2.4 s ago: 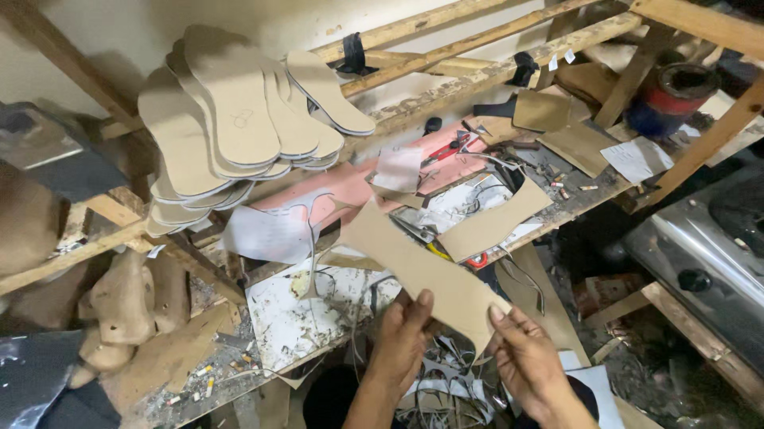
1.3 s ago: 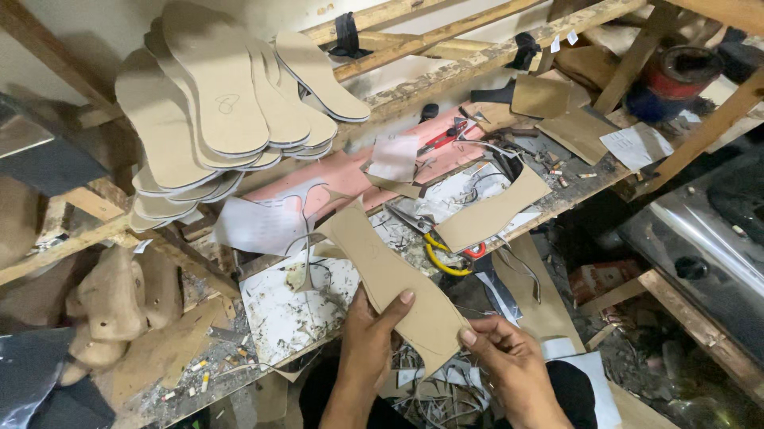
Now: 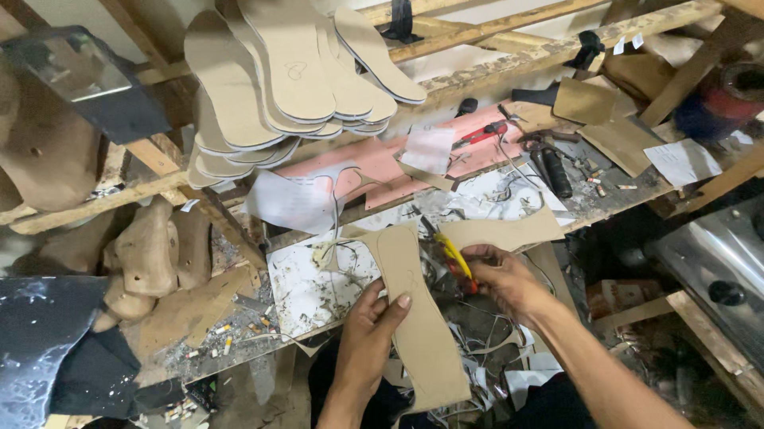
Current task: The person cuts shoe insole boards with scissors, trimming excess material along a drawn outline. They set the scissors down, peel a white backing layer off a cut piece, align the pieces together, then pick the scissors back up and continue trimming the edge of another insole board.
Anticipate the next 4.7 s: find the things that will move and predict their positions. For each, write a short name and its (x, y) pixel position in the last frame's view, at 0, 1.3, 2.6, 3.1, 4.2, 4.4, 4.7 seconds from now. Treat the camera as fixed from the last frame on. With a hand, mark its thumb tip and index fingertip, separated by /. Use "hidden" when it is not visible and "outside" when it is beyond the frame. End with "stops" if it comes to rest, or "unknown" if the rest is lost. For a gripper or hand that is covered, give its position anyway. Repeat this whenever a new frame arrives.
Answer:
tan insole board with drawn outline: (415, 316) (482, 347) (525, 426) (524, 426) outside outside outside
scissors with yellow and red handles: (451, 253) (551, 373) (547, 347) (546, 346) (554, 386) (561, 390) (573, 397)
left hand: (407, 298)/(403, 279) (467, 293)/(473, 290) (516, 352)/(518, 343) (515, 352)/(518, 347) (508, 340)/(513, 349) (509, 342)/(515, 347) (511, 349)/(517, 349)
right hand: (465, 267)/(462, 254) (535, 419)/(537, 381) outside/(516, 377) outside/(519, 375) (512, 412)/(500, 362) (524, 423)/(505, 370) (532, 427)/(515, 369)

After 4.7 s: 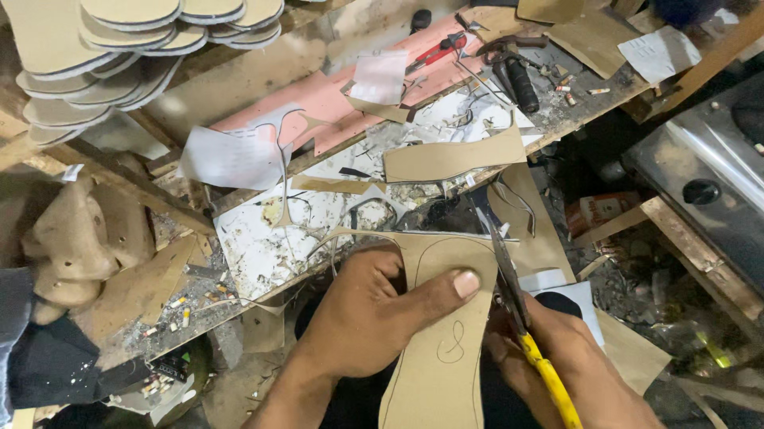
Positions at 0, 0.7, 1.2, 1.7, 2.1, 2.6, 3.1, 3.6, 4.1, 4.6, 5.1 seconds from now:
tan insole board with drawn outline: (436, 375) (406, 378) (386, 389) (369, 392) (365, 389) (307, 257) (293, 274) (301, 198) (290, 172) (303, 128) (348, 126)
scissors with yellow and red handles: (522, 328) (524, 343) (534, 340) (557, 348) (568, 342) (489, 322) (508, 317) (503, 296) (512, 313) (526, 327) (531, 340)
left hand: (464, 284)/(474, 282) (461, 280)/(466, 284) (465, 303)/(467, 304) (463, 311)/(462, 315) (447, 314)/(393, 318) (424, 249)/(405, 210) (450, 255)/(447, 235) (448, 225)/(453, 211) (457, 237)/(460, 228) (458, 243)/(465, 242) (453, 257)/(451, 261)
right hand: (501, 353)/(482, 300) (491, 364)/(484, 330) (522, 374)/(508, 344) (561, 386)/(558, 364) (576, 372)/(578, 356) (460, 336)/(459, 315) (474, 330)/(471, 298) (473, 310)/(472, 305) (482, 319)/(481, 311) (504, 352)/(500, 330) (516, 368)/(518, 351)

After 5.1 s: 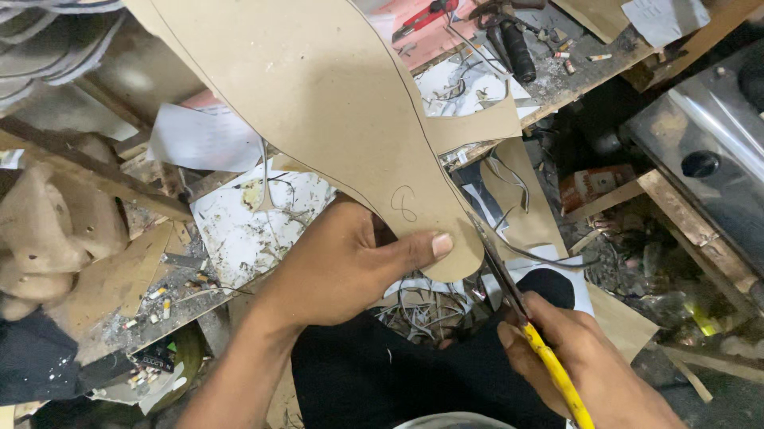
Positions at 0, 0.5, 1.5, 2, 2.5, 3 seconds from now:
tan insole board with drawn outline: (328, 101) (372, 114) (390, 169) (387, 192) (411, 226) (425, 249)
scissors with yellow and red handles: (525, 322) (516, 329) (505, 329) (506, 331) (507, 311) (499, 315)
left hand: (446, 243)/(444, 247) (445, 235)/(435, 194) (446, 254)/(432, 215) (441, 254)/(427, 220) (443, 259)/(432, 232) (432, 251)/(416, 220)
right hand: (510, 349)/(512, 333) (490, 348)/(487, 316) (481, 351)/(476, 295) (480, 351)/(469, 311) (484, 346)/(470, 287) (483, 347)/(479, 293)

